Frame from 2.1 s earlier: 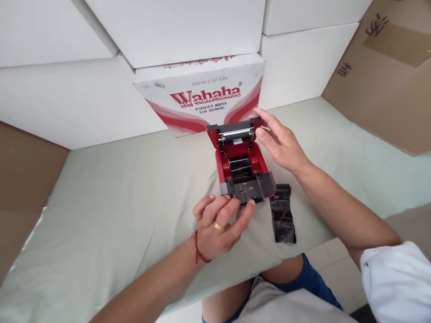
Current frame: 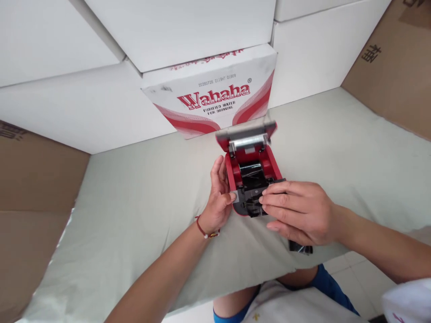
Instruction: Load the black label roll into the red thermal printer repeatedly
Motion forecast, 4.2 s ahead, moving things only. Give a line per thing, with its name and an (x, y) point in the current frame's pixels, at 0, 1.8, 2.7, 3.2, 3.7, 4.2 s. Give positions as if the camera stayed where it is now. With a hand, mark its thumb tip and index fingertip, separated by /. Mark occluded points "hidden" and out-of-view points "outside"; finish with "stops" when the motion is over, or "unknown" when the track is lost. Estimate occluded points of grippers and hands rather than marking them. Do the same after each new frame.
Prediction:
black label roll: (252, 175) (304, 187) (248, 166) (247, 174) (254, 180) hidden
left hand: (238, 193)/(223, 156) (237, 192)/(226, 159) (254, 219)/(252, 198) (261, 219)/(273, 204) (267, 232)/(275, 203) (283, 230)/(278, 204)
right hand: (270, 225)/(260, 215) (307, 190)/(294, 175) (255, 161)/(254, 161) (268, 128)/(263, 130) (287, 157)/(269, 153) (274, 176)/(272, 184)

